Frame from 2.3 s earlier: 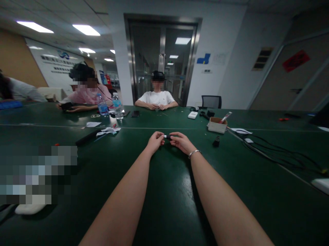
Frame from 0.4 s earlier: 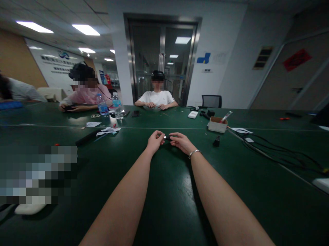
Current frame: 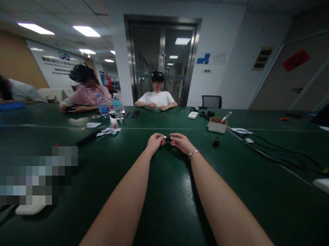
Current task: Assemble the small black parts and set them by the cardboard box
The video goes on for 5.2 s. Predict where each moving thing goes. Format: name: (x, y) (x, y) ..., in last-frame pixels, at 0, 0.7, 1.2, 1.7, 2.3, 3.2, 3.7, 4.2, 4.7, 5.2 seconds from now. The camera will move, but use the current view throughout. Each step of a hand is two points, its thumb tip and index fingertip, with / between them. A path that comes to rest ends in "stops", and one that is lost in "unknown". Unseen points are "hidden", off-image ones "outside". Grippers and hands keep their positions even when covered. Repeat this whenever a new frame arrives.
left hand: (164, 136)/(164, 136) (165, 137)/(165, 135) (164, 135)/(164, 139) (164, 134)/(162, 144) (163, 138)/(164, 136) stops

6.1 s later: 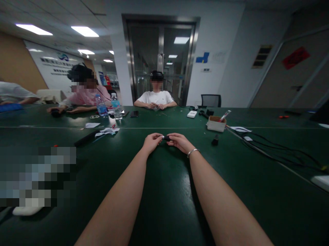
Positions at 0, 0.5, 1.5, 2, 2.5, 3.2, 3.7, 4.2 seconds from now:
left hand: (163, 137)/(163, 136) (162, 136)/(163, 136) (162, 137)/(163, 135) (162, 135)/(161, 138) (162, 134)/(161, 142) (163, 136)/(163, 135) stops

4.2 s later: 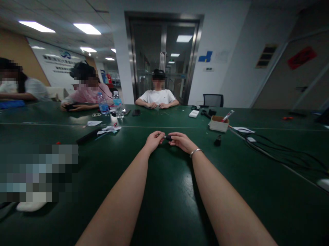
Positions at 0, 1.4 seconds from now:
right hand: (171, 138)/(169, 135) (165, 144)/(165, 139)

